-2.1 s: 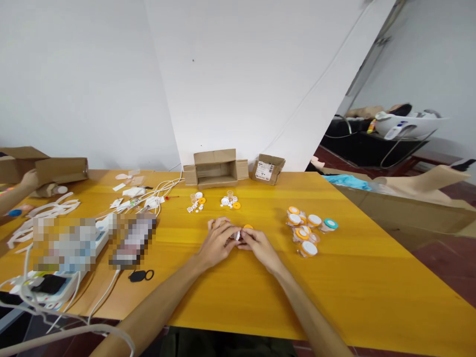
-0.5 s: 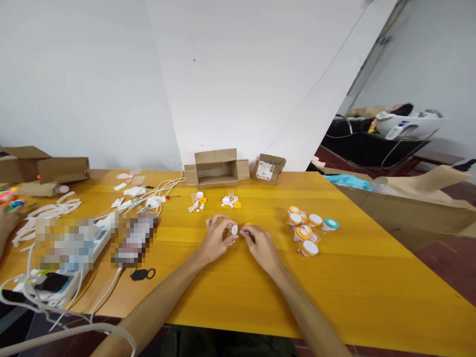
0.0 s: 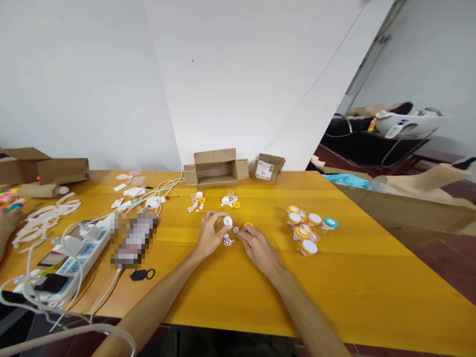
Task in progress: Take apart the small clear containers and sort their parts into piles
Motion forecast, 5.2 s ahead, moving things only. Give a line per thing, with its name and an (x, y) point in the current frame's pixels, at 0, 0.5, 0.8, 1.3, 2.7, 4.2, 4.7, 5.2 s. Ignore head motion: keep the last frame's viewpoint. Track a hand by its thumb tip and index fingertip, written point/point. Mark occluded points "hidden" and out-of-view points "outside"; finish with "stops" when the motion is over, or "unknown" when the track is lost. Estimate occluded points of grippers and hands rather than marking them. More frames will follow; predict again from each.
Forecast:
white round insert: (228, 221) (212, 212) (216, 218) (217, 228) (234, 232) hidden (229, 234) (228, 236)
white perforated plastic piece: (228, 241) (228, 241) (228, 241) (228, 241) (228, 241) (228, 241) (228, 241) (236, 227)
left hand: (229, 226)/(229, 218) (217, 212)/(216, 214) (222, 220)/(218, 218) (224, 235)/(217, 227) (231, 233)/(237, 232) (227, 230)/(230, 236) (228, 232)/(232, 224) (229, 238)/(235, 223)
right hand: (240, 235)/(231, 238) (233, 237)/(226, 235) (228, 242)/(221, 239) (234, 239)/(223, 239) (233, 233)/(236, 230) (234, 234)/(232, 238) (239, 231)/(233, 233) (246, 231)/(237, 226)

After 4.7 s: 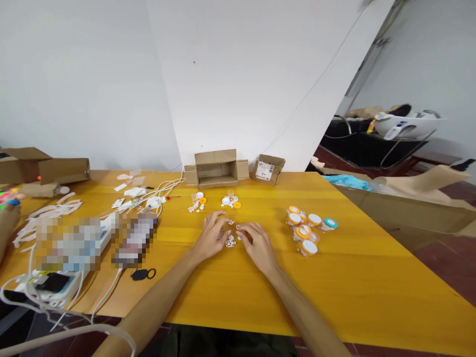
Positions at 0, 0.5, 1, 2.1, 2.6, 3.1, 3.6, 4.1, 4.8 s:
orange plastic lid: (247, 227) (246, 228) (244, 228) hidden hidden hidden hidden hidden (262, 199)
white round insert: (229, 234) (229, 236) (228, 235) (222, 232) (250, 216) (252, 198) (247, 193) stops
white perforated plastic piece: (231, 243) (237, 227) (237, 228) (230, 238) hidden hidden hidden hidden (250, 200)
left hand: (228, 232)/(233, 225) (229, 238)/(236, 223) (232, 237)/(235, 220) (217, 211)/(218, 215) (222, 215)/(222, 222) (224, 217)/(223, 224) (224, 219)/(224, 226) (225, 219)/(225, 227) (227, 222)/(225, 229)
right hand: (239, 231)/(234, 234) (246, 231)/(238, 226) (243, 230)/(238, 226) (220, 235)/(221, 232) (246, 216)/(249, 217) (249, 197)/(249, 197) (245, 194)/(246, 193) (245, 206)/(250, 194) (243, 214)/(247, 207)

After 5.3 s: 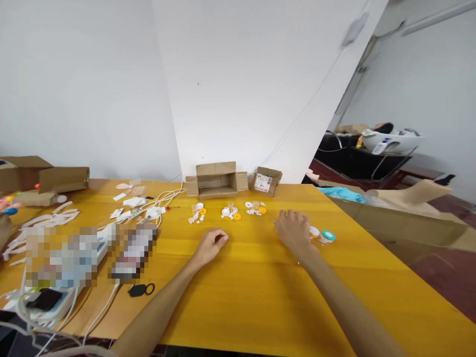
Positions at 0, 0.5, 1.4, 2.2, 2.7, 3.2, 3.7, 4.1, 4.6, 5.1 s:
left hand: (227, 237)/(228, 243) (228, 243)/(230, 243) (233, 240)/(232, 241) (231, 237)/(230, 235) (230, 236)/(229, 239) (235, 244)/(232, 237) (235, 247)/(233, 240) (234, 245)/(229, 243) (235, 243)/(230, 240) (229, 233)/(221, 243)
right hand: (276, 221)/(277, 219) (250, 231)/(254, 230) (232, 234)/(231, 245) (226, 243)/(230, 239) (225, 246)/(230, 242) (226, 247)/(230, 243) stops

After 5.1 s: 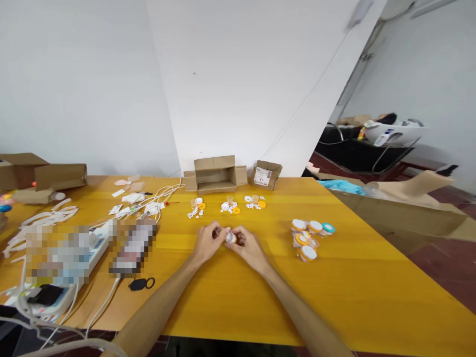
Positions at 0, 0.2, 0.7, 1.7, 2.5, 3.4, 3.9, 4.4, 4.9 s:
small container with orange lid: (231, 238) (233, 233) (238, 230) (233, 235) (238, 235) hidden hidden hidden hidden
left hand: (228, 228)/(220, 237) (221, 224)/(218, 231) (217, 232)/(217, 230) (229, 233)/(235, 236) (227, 233)/(230, 231) (238, 241)/(235, 237) (235, 236)/(236, 236) (231, 232)/(236, 236) (220, 236)/(227, 241)
right hand: (224, 244)/(229, 238) (227, 238)/(232, 232) (231, 233)/(235, 228) (225, 240)/(229, 236) (232, 240)/(233, 233) (236, 230)/(235, 244) stops

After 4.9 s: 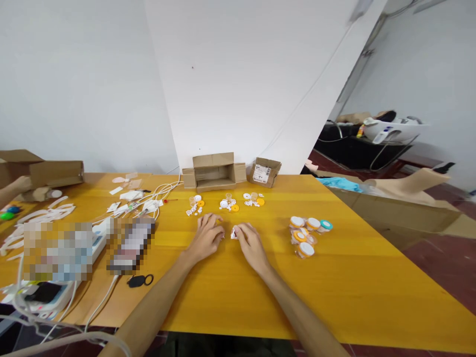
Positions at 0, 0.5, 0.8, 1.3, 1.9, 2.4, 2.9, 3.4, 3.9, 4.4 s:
left hand: (219, 233)/(225, 238) (231, 235)/(231, 233) (230, 232)/(230, 234) (231, 233)/(232, 235) (232, 235)/(235, 233) (233, 232)/(234, 231) (232, 234)/(233, 234) (214, 227)/(217, 233) (210, 236)/(219, 239) (225, 242)/(229, 236)
right hand: (235, 226)/(234, 240) (235, 226)/(228, 232) (232, 229)/(225, 232) (232, 230)/(225, 233) (236, 231)/(231, 240) (234, 230)/(230, 238) (235, 228)/(233, 243) (222, 242)/(222, 247) (229, 239)/(222, 237) (230, 239)/(225, 234)

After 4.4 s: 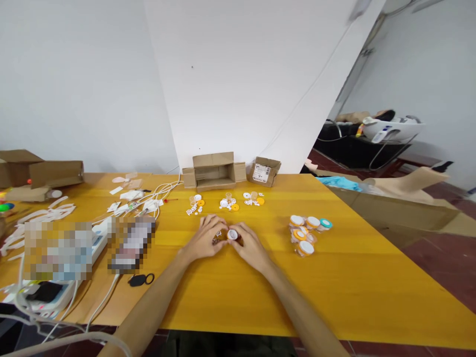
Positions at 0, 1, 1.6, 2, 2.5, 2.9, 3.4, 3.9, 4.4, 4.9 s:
small container with orange lid: (233, 235) (228, 233) (224, 229) (223, 228) (227, 234) (226, 234) (226, 234) (222, 224) (227, 231) (229, 233)
left hand: (226, 241)/(229, 235) (230, 237)/(228, 234) (228, 234)/(227, 227) (229, 232)/(225, 225) (231, 238)/(228, 234) (229, 238)/(227, 234) (230, 237)/(227, 232) (224, 228)/(222, 221) (228, 237)/(231, 228) (227, 237)/(234, 232)
right hand: (230, 238)/(225, 233) (224, 235)/(224, 230) (232, 229)/(231, 224) (233, 230)/(230, 228) (227, 234)/(228, 237) (228, 235)/(228, 239) (229, 234)/(230, 238) (229, 240)/(230, 245) (233, 228)/(231, 232) (232, 231)/(227, 234)

